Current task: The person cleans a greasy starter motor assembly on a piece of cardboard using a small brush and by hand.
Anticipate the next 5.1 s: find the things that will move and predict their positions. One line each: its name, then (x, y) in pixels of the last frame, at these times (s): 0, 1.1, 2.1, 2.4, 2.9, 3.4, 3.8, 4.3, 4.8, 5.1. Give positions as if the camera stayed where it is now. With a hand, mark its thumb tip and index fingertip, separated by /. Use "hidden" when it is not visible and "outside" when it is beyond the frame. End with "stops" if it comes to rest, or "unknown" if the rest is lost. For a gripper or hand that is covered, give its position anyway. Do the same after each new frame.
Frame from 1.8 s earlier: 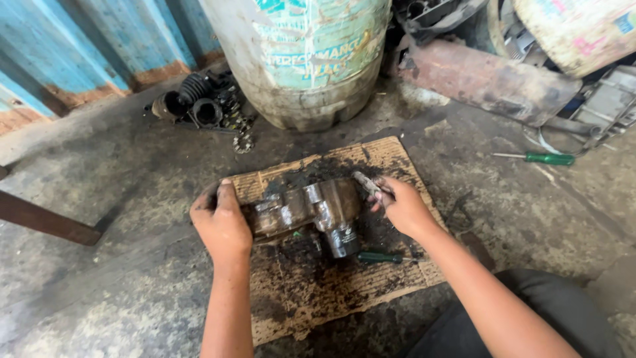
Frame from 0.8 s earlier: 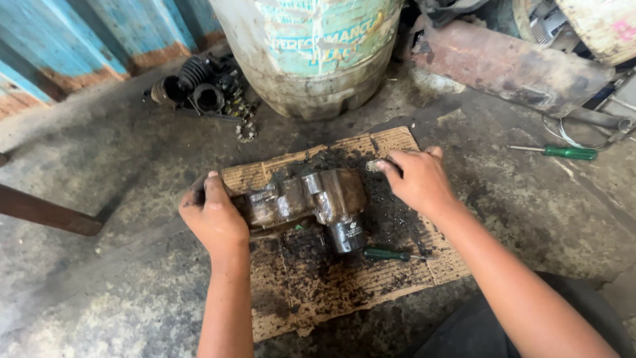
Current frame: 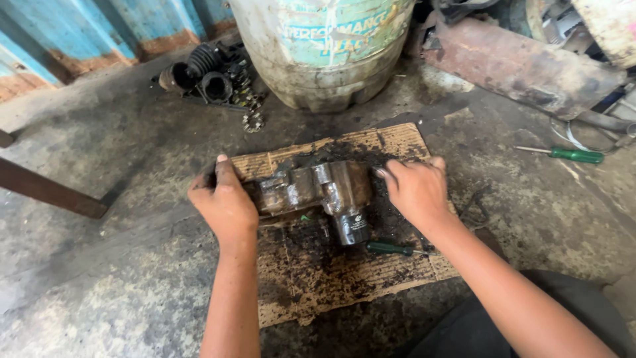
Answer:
greasy metal engine housing with black filter: (306, 190) (308, 189) (294, 188) (295, 188) (291, 179) (292, 178) (290, 177) (292, 179) stops
small flat metal scraper: (378, 171) (377, 177) (373, 189) (376, 197) (382, 169) (373, 173) (384, 167) (374, 174) (374, 182) (379, 161)
left hand: (219, 156)/(231, 175) (221, 161)/(233, 167) (195, 156)/(202, 168) (199, 158)/(213, 171) (196, 163)/(201, 172) (199, 160)/(210, 178) (192, 162)/(191, 169) (196, 166)/(193, 174) (194, 165)/(198, 173) (197, 166)/(207, 175)
right hand: (388, 173)/(392, 178) (382, 179)/(392, 181) (383, 193)/(380, 178) (385, 200)/(387, 198) (394, 172)/(395, 163) (382, 182)/(387, 184) (387, 165)/(386, 180) (377, 174)/(388, 183) (375, 178)/(370, 191) (387, 167)/(386, 165)

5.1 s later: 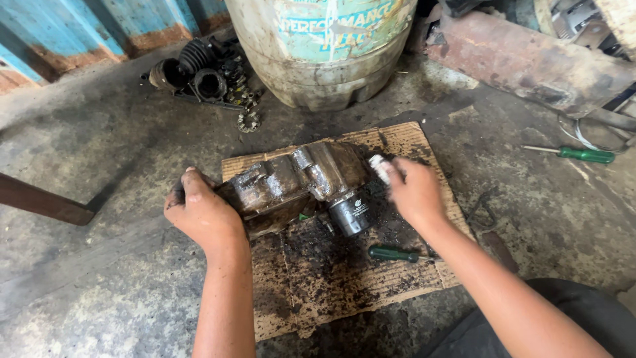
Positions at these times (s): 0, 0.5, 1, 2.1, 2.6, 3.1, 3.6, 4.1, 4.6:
small flat metal scraper: (380, 167) (371, 172) (394, 176) (381, 170) (389, 197) (394, 173) (369, 176) (363, 182) (361, 189)
left hand: (187, 173)/(198, 182) (190, 174)/(206, 186) (185, 172)/(197, 183) (182, 173)/(183, 180) (180, 169)/(195, 180) (185, 169)/(200, 183) (186, 169)/(184, 177) (188, 167)/(198, 179) (183, 174)/(186, 182)
right hand: (389, 173)/(387, 171) (376, 174)/(385, 181) (404, 174)/(405, 180) (393, 171)/(391, 168) (398, 197)/(399, 206) (412, 173)/(406, 171) (383, 180)/(369, 178) (387, 190)/(367, 182) (379, 186)/(362, 187)

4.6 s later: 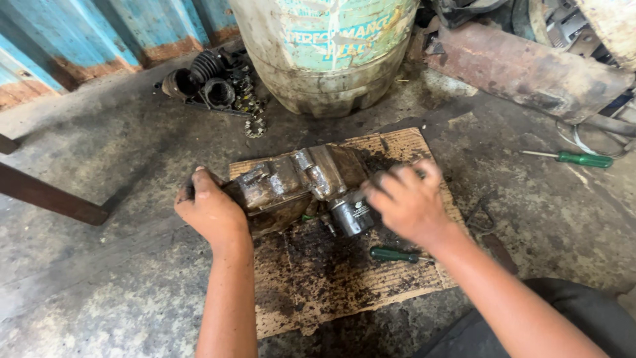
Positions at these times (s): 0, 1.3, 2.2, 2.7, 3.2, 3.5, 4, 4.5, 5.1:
greasy metal engine housing with black filter: (294, 184) (294, 184) (293, 188) (293, 186) (291, 184) (289, 188) (304, 191) (304, 187) (307, 186)
small flat metal scraper: (366, 189) (384, 163) (373, 191) (370, 185) (375, 182) (367, 201) (380, 165) (379, 174) (377, 183)
left hand: (196, 172)/(199, 180) (197, 170)/(202, 178) (199, 172)/(211, 186) (197, 168)/(206, 178) (198, 167)/(211, 184) (198, 172)/(206, 178) (213, 166)/(225, 186) (216, 165)/(227, 174) (209, 160)/(222, 174)
right hand: (383, 186)/(366, 187) (397, 170)/(397, 162) (379, 185)/(382, 192) (388, 187)/(388, 190) (388, 192)/(389, 195) (380, 205)/(383, 202) (391, 186)/(394, 195) (399, 207)/(396, 199) (398, 201)/(396, 199)

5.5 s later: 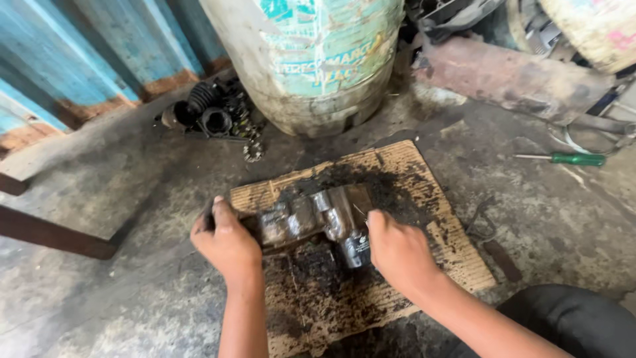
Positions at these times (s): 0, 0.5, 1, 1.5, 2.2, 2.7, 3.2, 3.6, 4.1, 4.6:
small flat metal scraper: (363, 215) (387, 193) (377, 201) (366, 210) (340, 221) (341, 217) (369, 286) (339, 224) (346, 232) (344, 239)
right hand: (381, 229)/(381, 230) (404, 204)/(404, 198) (393, 215)/(386, 210) (371, 213)/(379, 207) (356, 231)/(359, 227) (347, 221)/(358, 221) (376, 278)/(381, 283) (348, 231)/(358, 229) (362, 240)/(362, 234) (362, 252)/(363, 244)

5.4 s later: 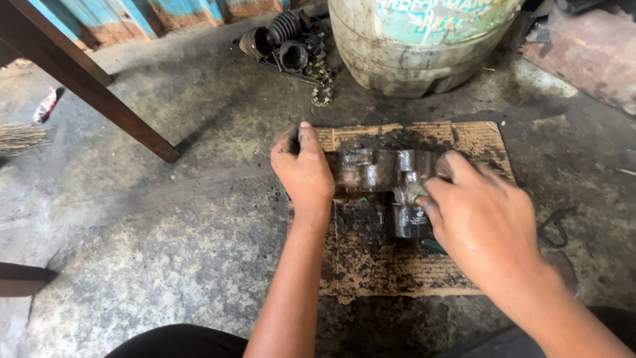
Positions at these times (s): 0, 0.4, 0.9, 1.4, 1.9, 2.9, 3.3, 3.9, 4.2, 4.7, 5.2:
greasy metal engine housing with black filter: (381, 172) (381, 170) (380, 169) (379, 169) (373, 158) (380, 183) (384, 177) (383, 181) (384, 180) (384, 179) (382, 173)
small flat metal scraper: (416, 192) (414, 195) (414, 195) (412, 191) (407, 172) (418, 207) (421, 200) (418, 193) (407, 209) (427, 202) (405, 204)
left hand: (302, 122)/(313, 133) (301, 122)/(314, 135) (299, 121)/(310, 131) (298, 121)/(311, 139) (293, 112)/(307, 130) (298, 143)/(306, 145) (302, 136)/(315, 146) (306, 135)/(317, 152) (307, 135)/(319, 151) (305, 137)/(318, 152) (304, 132)/(312, 134)
right hand: (431, 203)/(430, 189) (430, 211)/(432, 198) (430, 211)/(432, 202) (427, 203)/(432, 196) (421, 179)/(425, 170) (426, 219)/(434, 212) (427, 212)/(439, 202) (426, 206)/(436, 205) (417, 222)/(423, 216) (431, 223)/(448, 211) (408, 224)/(422, 208)

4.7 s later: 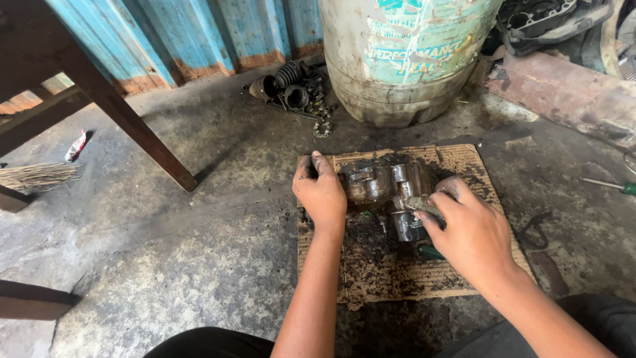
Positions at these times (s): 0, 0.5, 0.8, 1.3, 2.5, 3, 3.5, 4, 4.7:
small flat metal scraper: (417, 203) (399, 206) (384, 205) (381, 202) (381, 200) (381, 198) (383, 201) (381, 206) (433, 175)
left hand: (316, 153)/(326, 166) (314, 151)/(319, 153) (316, 152)/(312, 152) (315, 154)/(319, 155) (317, 160)/(322, 156) (329, 164)/(320, 137) (324, 165)/(324, 145) (324, 164)/(328, 152) (322, 166)/(326, 154)
right hand: (422, 220)/(435, 209) (403, 222)/(414, 209) (390, 222)/(402, 209) (387, 218)/(399, 211) (387, 212)/(397, 206) (387, 211)/(394, 204) (389, 217)/(400, 211) (386, 218)/(396, 212) (435, 186)/(453, 192)

